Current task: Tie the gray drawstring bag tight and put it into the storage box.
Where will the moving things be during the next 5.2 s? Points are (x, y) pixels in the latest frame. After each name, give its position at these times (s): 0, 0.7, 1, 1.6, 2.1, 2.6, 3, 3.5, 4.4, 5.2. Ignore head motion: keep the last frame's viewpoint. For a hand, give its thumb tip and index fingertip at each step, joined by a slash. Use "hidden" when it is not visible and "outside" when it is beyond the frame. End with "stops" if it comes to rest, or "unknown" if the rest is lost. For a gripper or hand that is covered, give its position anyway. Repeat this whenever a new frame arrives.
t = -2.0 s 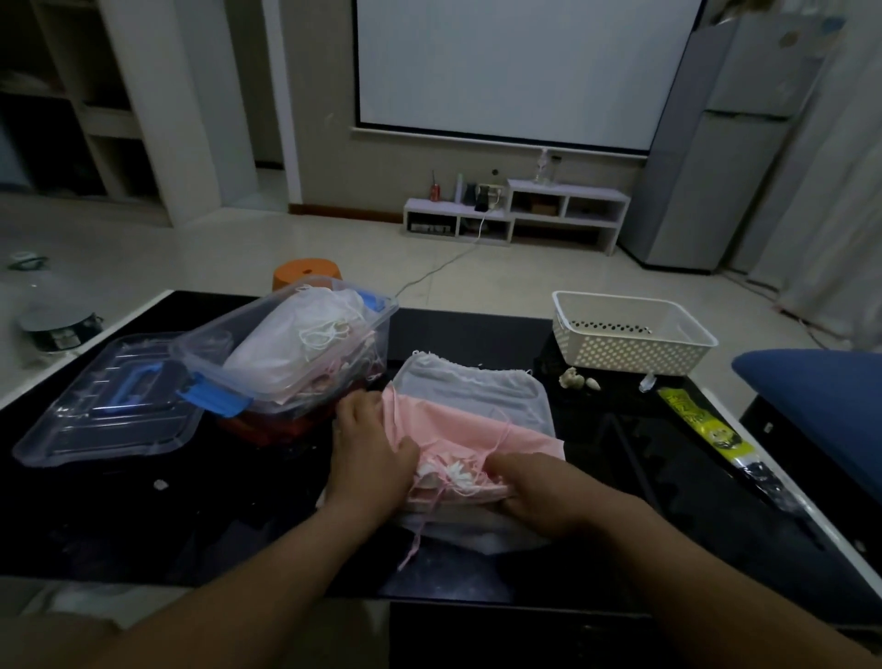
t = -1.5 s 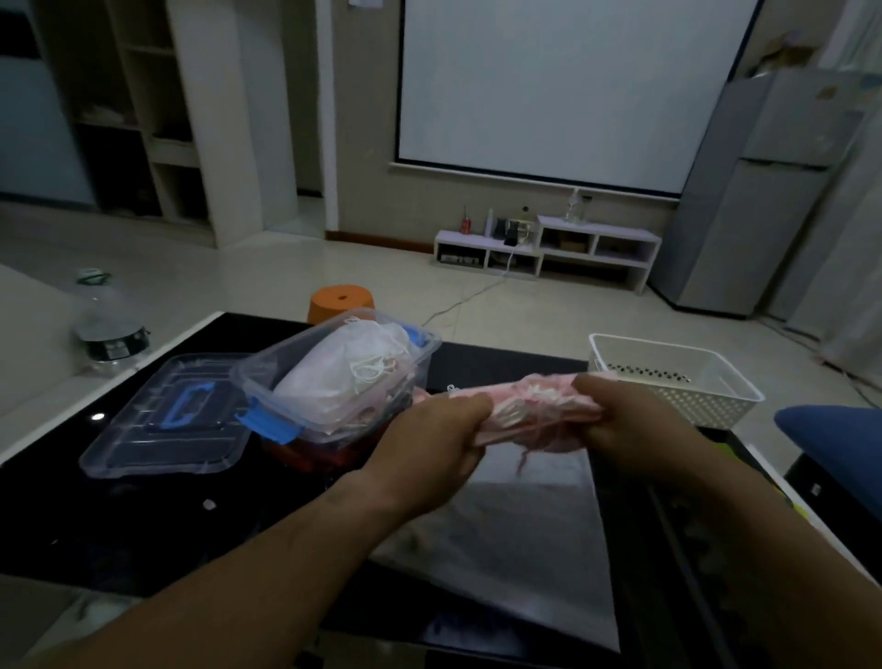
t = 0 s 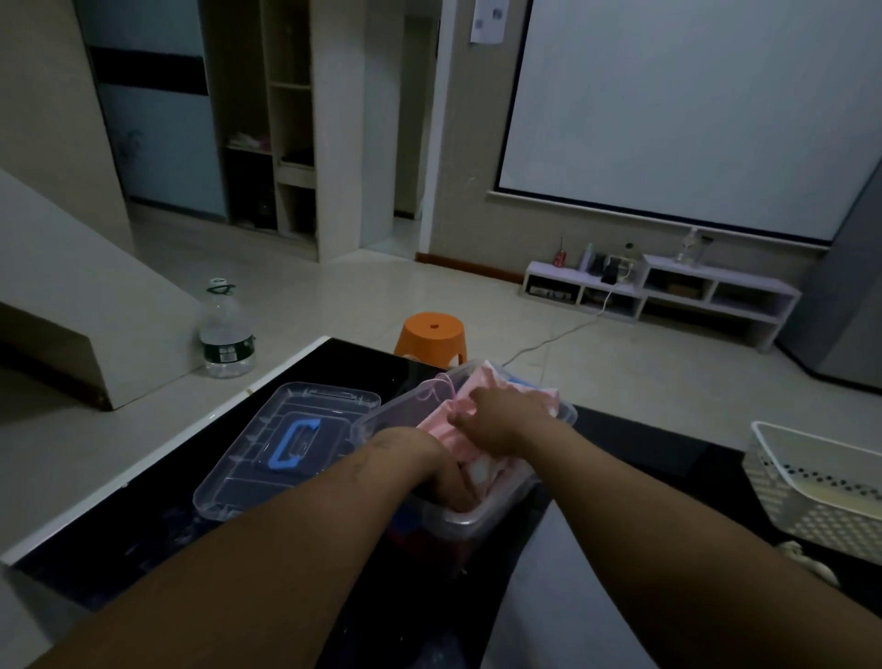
pink drawstring bag: (475, 421) (510, 414) (497, 436) stops
gray drawstring bag: (565, 607) (565, 607) (565, 607) (596, 647) outside outside outside outside outside outside
left hand: (470, 499)/(450, 481) (511, 432)/(491, 440) (621, 597)/(622, 561) (576, 573)/(548, 526) (562, 577)/(576, 572) (641, 566)/(645, 600) (580, 506)/(603, 535) (599, 511)/(590, 549) (784, 526)/(798, 563) (665, 466)/(704, 491)
right hand: (452, 409)/(471, 411) (592, 407)/(568, 398) (707, 582)/(686, 563) (736, 603)/(757, 593) (760, 639)/(759, 637) (757, 601)/(743, 618) (824, 582)/(808, 596) outside (787, 497)/(752, 500) (678, 620)/(663, 632)

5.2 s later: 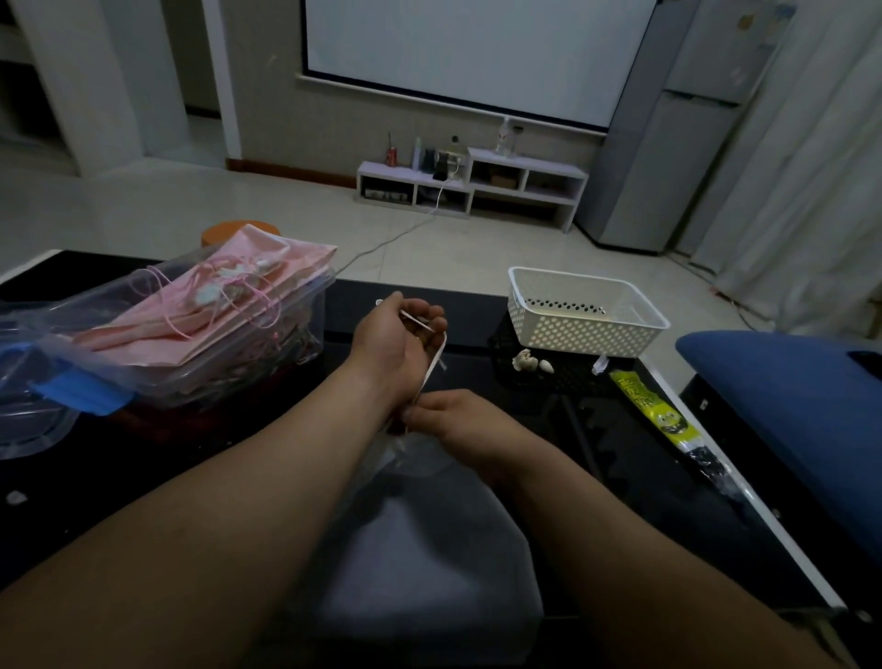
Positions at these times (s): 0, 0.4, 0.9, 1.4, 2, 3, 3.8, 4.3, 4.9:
gray drawstring bag: (420, 552) (415, 536) (426, 552) (430, 549) (419, 556) (434, 544) (475, 564) (454, 560) (449, 536)
left hand: (399, 299)/(422, 310) (377, 344)/(365, 358) (432, 435)/(415, 452) (433, 386)/(431, 401) (440, 404)/(421, 414) (439, 426)/(426, 427) (428, 426)/(416, 438) (393, 421)/(392, 438) (386, 416)/(356, 437)
right hand: (401, 416)/(390, 428) (431, 409)/(424, 427) (436, 408)/(426, 433) (433, 404)/(430, 429) (436, 433)/(431, 440) (432, 415)/(433, 416) (427, 409)/(427, 409) (426, 408)/(429, 412) (463, 396)/(462, 402)

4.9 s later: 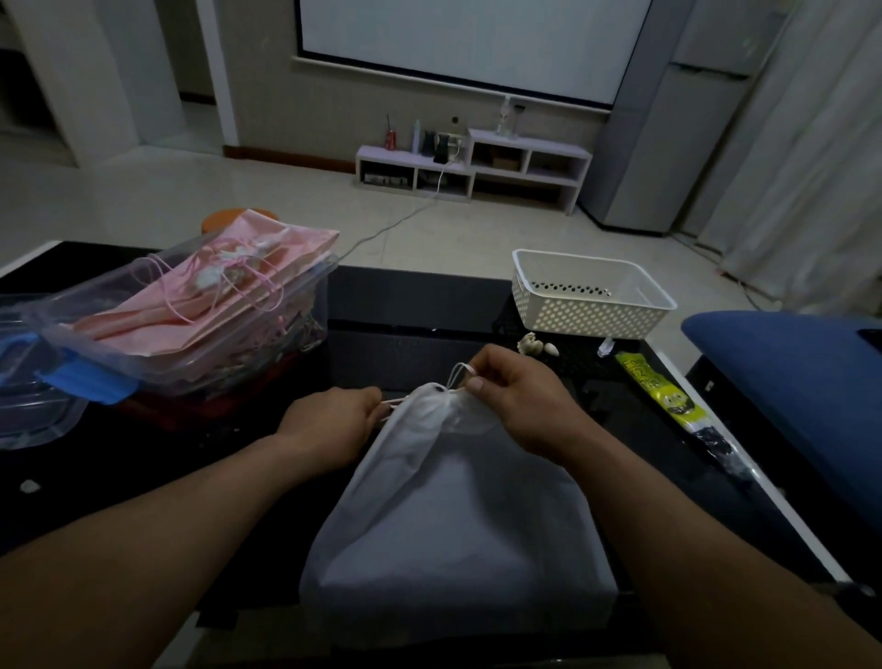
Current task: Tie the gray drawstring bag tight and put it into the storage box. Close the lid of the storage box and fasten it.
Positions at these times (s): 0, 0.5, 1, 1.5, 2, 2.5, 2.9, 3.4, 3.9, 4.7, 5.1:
gray drawstring bag: (458, 517) (442, 496) (454, 425) (443, 472) (443, 479) (396, 387) (206, 269) (239, 344) (212, 307) (231, 328) (192, 314)
left hand: (392, 401)/(363, 422) (394, 386)/(377, 395) (442, 518)/(448, 459) (401, 499)/(389, 499) (398, 463)/(319, 425) (321, 394)/(301, 402) (134, 283)/(108, 280) (221, 330)/(213, 298) (213, 325)/(201, 328) (220, 300)/(238, 274) outside
right hand: (470, 379)/(468, 385) (442, 365)/(449, 359) (465, 319)/(461, 305) (483, 514)/(469, 489) (481, 481)/(544, 425) (459, 342)/(469, 335) (267, 217)/(264, 205) (256, 307)/(257, 288) (214, 244)/(245, 253) (235, 291)/(254, 270) (134, 188)/(169, 229)

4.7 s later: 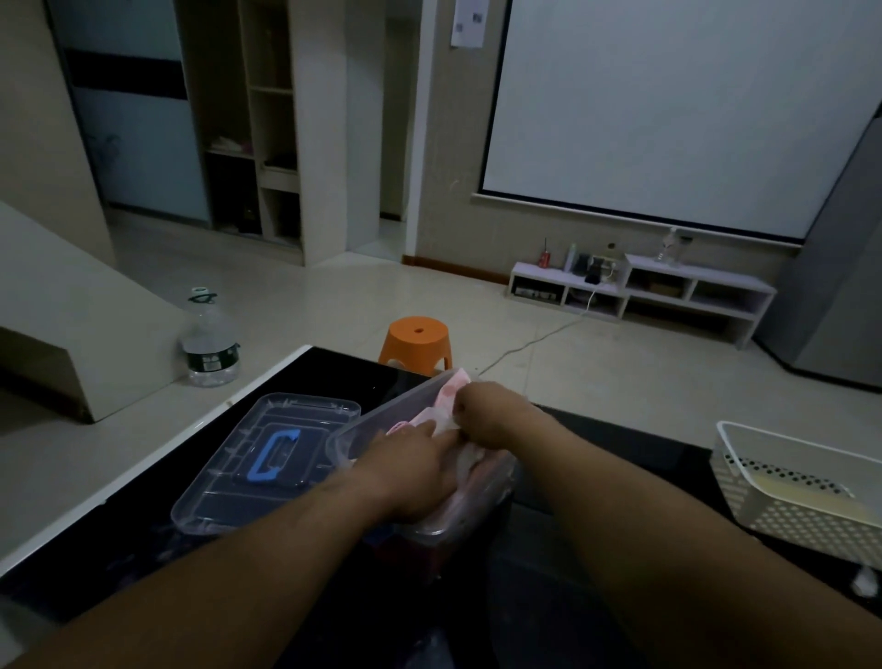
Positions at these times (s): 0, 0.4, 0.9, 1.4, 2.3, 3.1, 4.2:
pink drawstring bag: (452, 428) (452, 428) (452, 428) (452, 428) (452, 428) (452, 428) (436, 472)
gray drawstring bag: (452, 476) (424, 457) stops
clear lid with blue handle: (269, 461) (277, 465) (278, 454) (351, 318) (432, 433) (435, 433) (436, 444)
left hand: (462, 460)/(471, 432) (299, 449)/(284, 432) (280, 522)/(291, 505) (209, 274)/(226, 282) (364, 438)/(348, 462) (359, 449)/(339, 443) (348, 427)/(348, 436)
right hand: (455, 437)/(467, 414) (417, 356)/(429, 387) (326, 379)/(338, 410) (421, 286)/(448, 275) (520, 386)/(518, 391) (509, 380)/(509, 385) (510, 402)/(513, 416)

